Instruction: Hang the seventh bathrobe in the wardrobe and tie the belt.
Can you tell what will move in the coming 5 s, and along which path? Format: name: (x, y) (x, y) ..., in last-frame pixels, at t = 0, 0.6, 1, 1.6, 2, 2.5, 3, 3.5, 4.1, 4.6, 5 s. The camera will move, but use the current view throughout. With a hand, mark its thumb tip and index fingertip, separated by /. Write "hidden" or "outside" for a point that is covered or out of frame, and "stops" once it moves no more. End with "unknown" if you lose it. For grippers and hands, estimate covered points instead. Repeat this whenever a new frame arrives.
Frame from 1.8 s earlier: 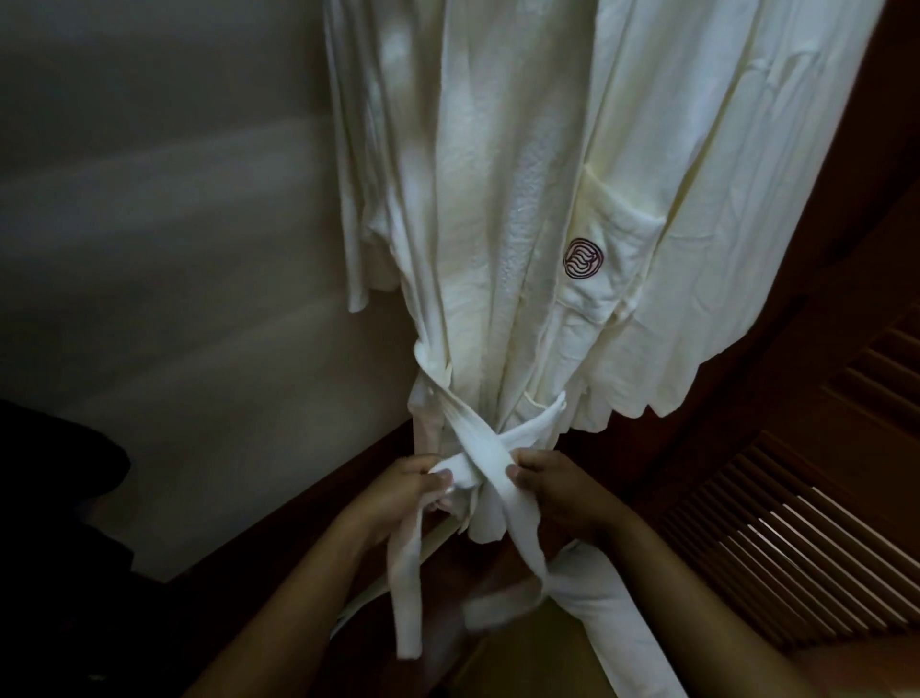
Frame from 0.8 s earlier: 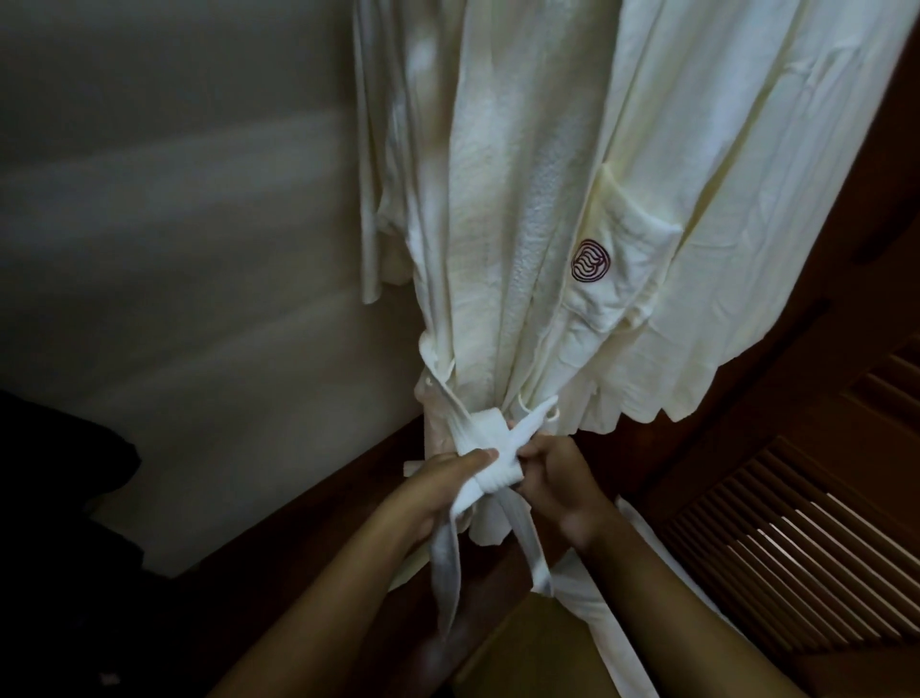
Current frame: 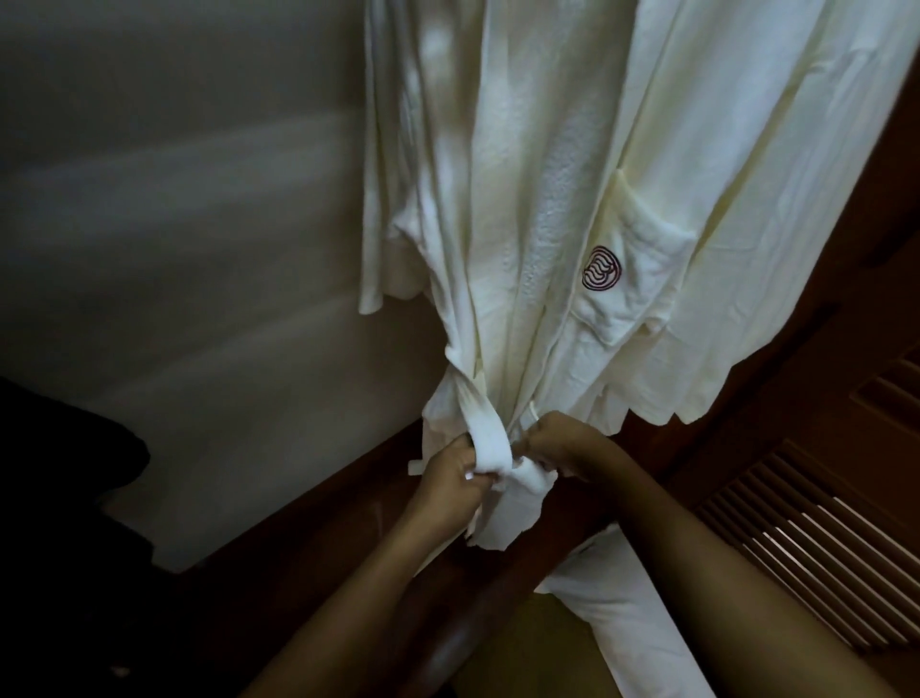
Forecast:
white bathrobe on cream hanger: (517, 252) (521, 242) (523, 243) (514, 242) (506, 250) (511, 218) (549, 183) (542, 170) (551, 158) (568, 147) (563, 143)
white bathrobe belt: (496, 453) (494, 403) (505, 412) (453, 320) (470, 362) (562, 136) stops
left hand: (489, 471)/(492, 454) (457, 410)/(451, 407) (485, 424)/(480, 418) (434, 357)/(427, 357) (401, 379)/(392, 376) (471, 237)/(452, 227) (537, 221)/(530, 192) outside outside outside outside
right hand: (511, 458)/(529, 465) (684, 390)/(711, 374) (546, 478)/(569, 447) (575, 359)/(574, 380) (584, 451)/(586, 472) (542, 283)/(567, 242) (600, 166)/(613, 141) outside outside outside outside

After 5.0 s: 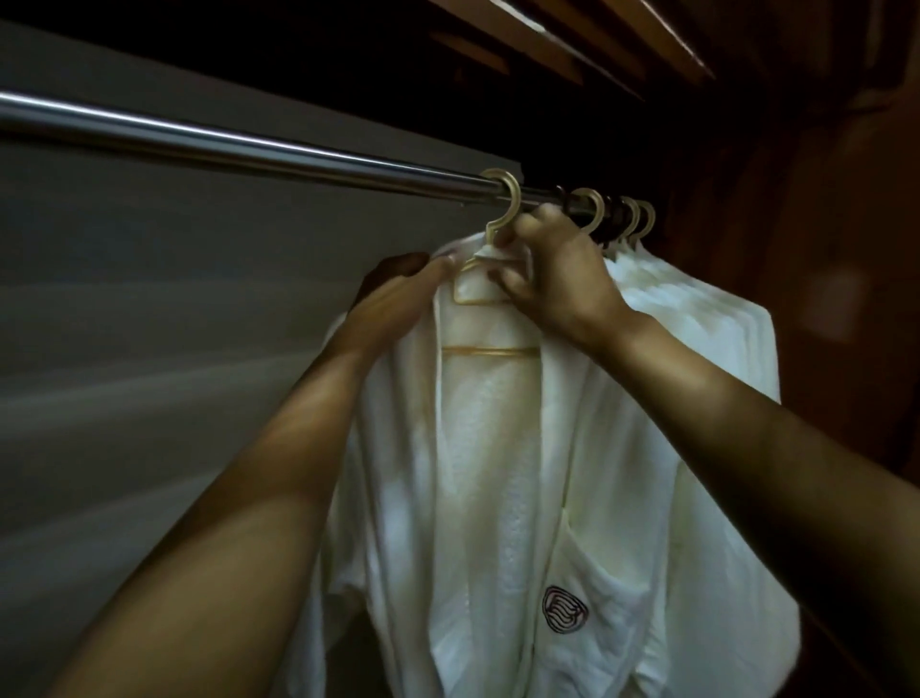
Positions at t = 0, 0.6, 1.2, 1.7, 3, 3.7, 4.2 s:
white bathrobe on cream hanger: (496, 511) (492, 509) (462, 514) (461, 515) (487, 519) (475, 535) (473, 533)
left hand: (453, 251)/(452, 276) (428, 247)/(422, 275) (275, 309)/(286, 320) (339, 297)/(338, 282) (482, 260)/(481, 263) (409, 403)/(385, 379) (501, 673)/(460, 625)
right hand: (503, 269)/(506, 245) (500, 254)/(509, 239) (573, 281)/(583, 305) (599, 298)/(594, 315) (569, 307)/(575, 280) (623, 377)/(673, 335) (594, 668)/(614, 656)

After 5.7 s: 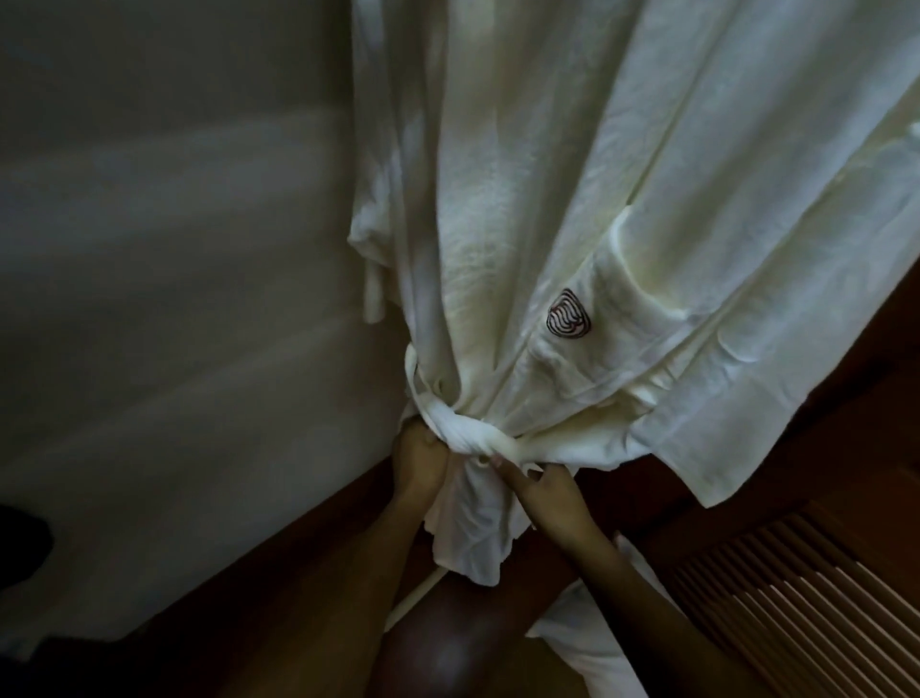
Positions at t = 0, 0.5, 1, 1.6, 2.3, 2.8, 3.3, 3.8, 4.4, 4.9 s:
white bathrobe on cream hanger: (510, 273) (518, 285) (517, 285) (505, 269) (509, 246) (554, 193) (540, 220) (551, 218) (554, 207) (556, 200)
white bathrobe belt: (471, 435) (476, 447) (503, 464) (474, 419) (489, 429) stops
right hand: (496, 460)/(508, 479) (505, 443)/(519, 457) (540, 480)/(547, 497) (603, 422)/(585, 442) (528, 375)/(556, 334) (554, 215)/(626, 176) (603, 124)/(659, 67) outside outside outside

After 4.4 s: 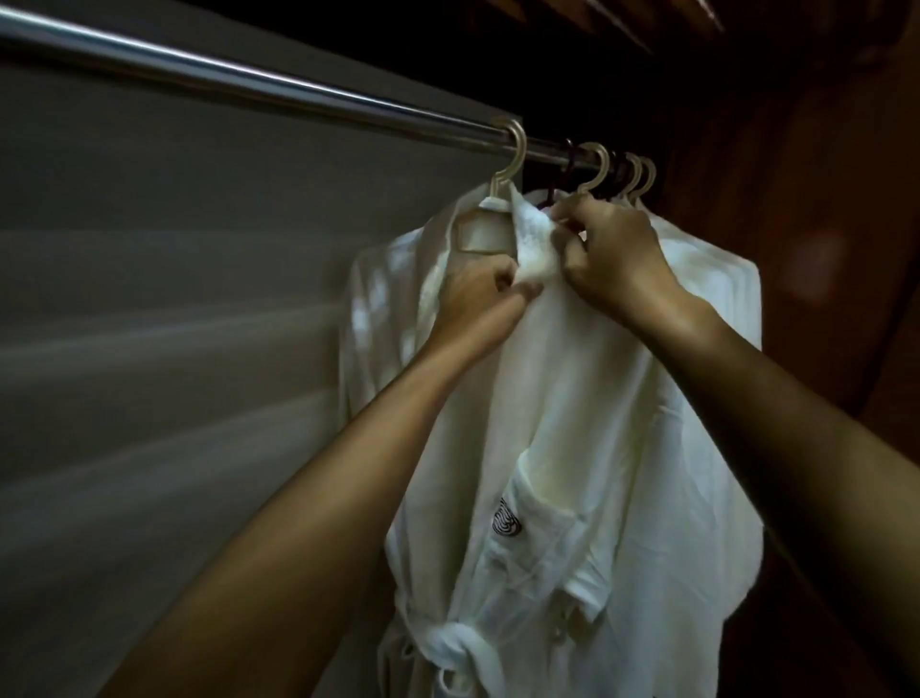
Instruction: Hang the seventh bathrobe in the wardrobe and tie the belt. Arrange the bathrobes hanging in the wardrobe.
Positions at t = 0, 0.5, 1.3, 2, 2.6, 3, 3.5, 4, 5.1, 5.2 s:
white bathrobe on cream hanger: (482, 461) (483, 456) (508, 447) (557, 437) (574, 435) (475, 475) (238, 628) outside (203, 636) (192, 628)
white bathrobe on dark hanger: hidden hidden hidden (705, 423) (683, 407) (589, 430) (464, 514) (302, 666) (409, 542) (416, 537)
left hand: (538, 279)/(516, 302) (416, 209)/(405, 202) (440, 242)/(435, 233) (518, 197)/(505, 196) (574, 203)/(553, 219) (455, 197)/(429, 227) (237, 206)/(209, 225) outside outside (3, 64)/outside
right hand: (558, 226)/(553, 209) (597, 258)/(594, 257) (650, 238)/(634, 253) (629, 193)/(610, 194) (597, 220)/(574, 229) (528, 212)/(521, 221) (390, 226)/(392, 235) (163, 208)/(195, 236) (297, 220)/(334, 183) (308, 179)/(335, 119)

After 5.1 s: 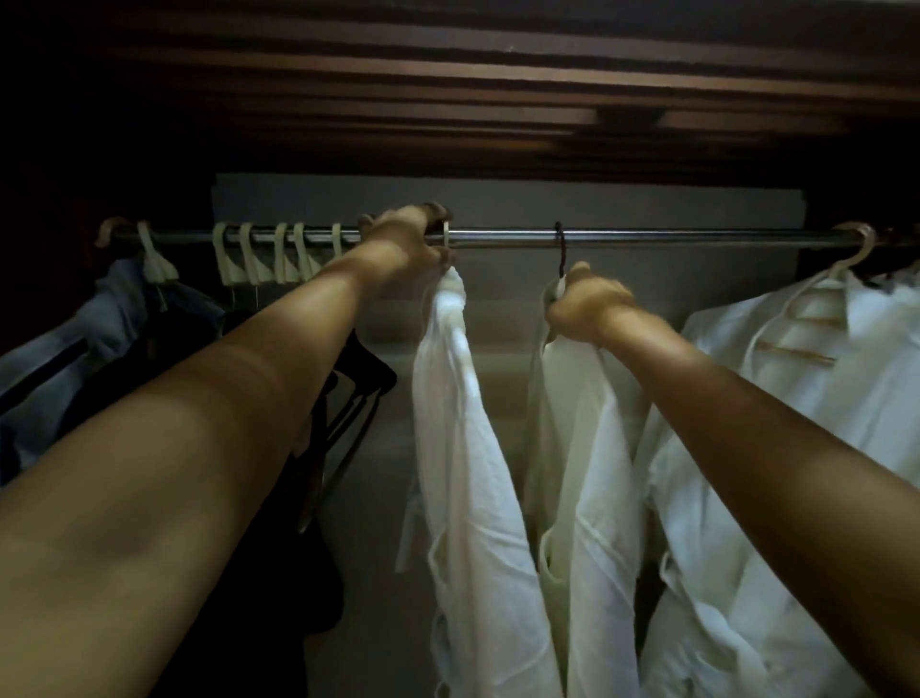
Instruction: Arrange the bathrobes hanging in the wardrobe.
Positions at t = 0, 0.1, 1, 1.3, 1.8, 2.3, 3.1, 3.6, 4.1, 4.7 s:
white bathrobe on cream hanger: (474, 496) (471, 490) (409, 489) (418, 491) (449, 437) stops
white bathrobe on dark hanger: (586, 504) (590, 498) (529, 501) (533, 503) (572, 538) (526, 510) stops
white bathrobe on cream hanger: (762, 504) (762, 504) (762, 504) (762, 504) (762, 504) (762, 504) (825, 490) (767, 493) (686, 512) (647, 514)
white bathrobe on dark hanger: hidden hidden hidden hidden hidden hidden outside (879, 505) (799, 522) (761, 529)
left hand: (454, 251)/(447, 209) (462, 251)/(454, 209) (455, 253)/(456, 211) (454, 248)/(449, 205) (571, 276)/(584, 270) (797, 317)/(809, 317) (889, 298)/(859, 310) (781, 275)/(761, 329) (687, 286)/(680, 323) (653, 277)/(636, 324)
right hand: (553, 301)/(579, 279) (561, 281)/(584, 247) (558, 266)/(546, 234) (563, 268)/(544, 220) (684, 306)/(663, 274) outside outside (850, 322)/(878, 339) (778, 323)/(819, 341) (765, 313)/(789, 337)

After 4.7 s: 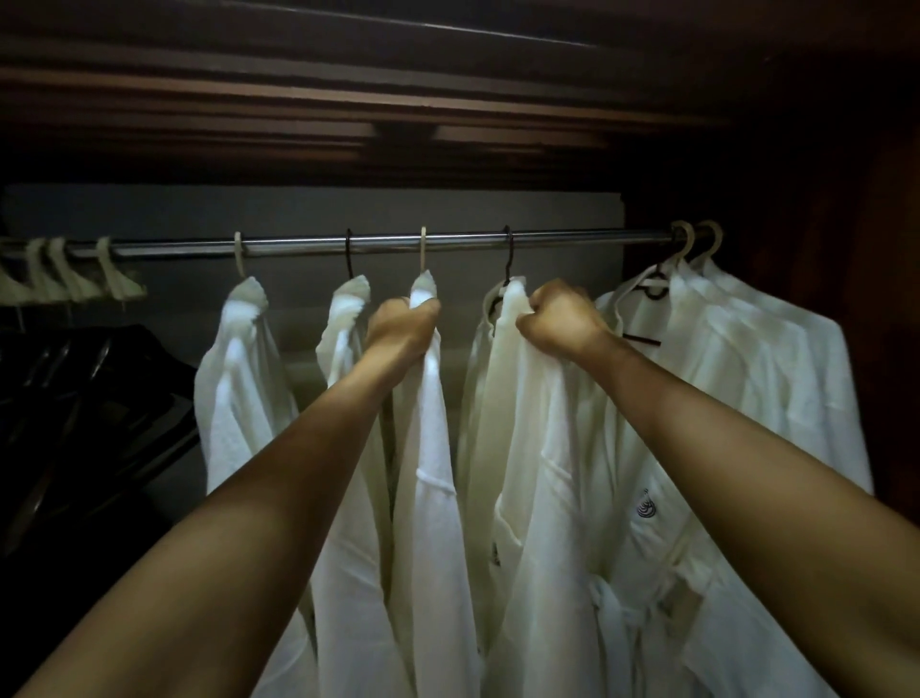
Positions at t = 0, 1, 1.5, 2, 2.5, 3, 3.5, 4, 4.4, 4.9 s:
white bathrobe on cream hanger: (431, 496) (458, 406) stops
white bathrobe on dark hanger: (532, 496) (585, 475) stops
white bathrobe on dark hanger: (661, 496) (661, 496) (661, 496) (667, 460) (627, 467) (596, 478) (580, 489) (586, 480) (597, 467) (597, 467)
white bathrobe on cream hanger: (783, 417) (783, 417) (783, 417) (828, 422) (796, 434) (766, 462) (713, 472) (728, 471) (718, 452) (718, 452)
white bathrobe on cream hanger: (834, 417) (834, 417) (834, 417) (834, 417) (834, 417) (834, 417) (834, 417) (834, 417) (830, 468) (781, 449)
left hand: (428, 278)/(428, 322) (507, 290)/(494, 281) (678, 311)/(669, 299) (712, 308)/(680, 302) (632, 309)/(621, 316) (592, 310)/(580, 321) (569, 306)/(564, 331) (569, 309)/(553, 327) (588, 329)/(592, 281) (592, 324)/(606, 326)
right hand: (528, 306)/(543, 325) (625, 300)/(622, 306) (733, 325)/(741, 329) (722, 327)/(720, 325) (713, 320)/(719, 332) (677, 322)/(683, 336) (665, 327)/(662, 332) (671, 321)/(671, 331) (762, 329)/(769, 312) (721, 326)/(712, 317)

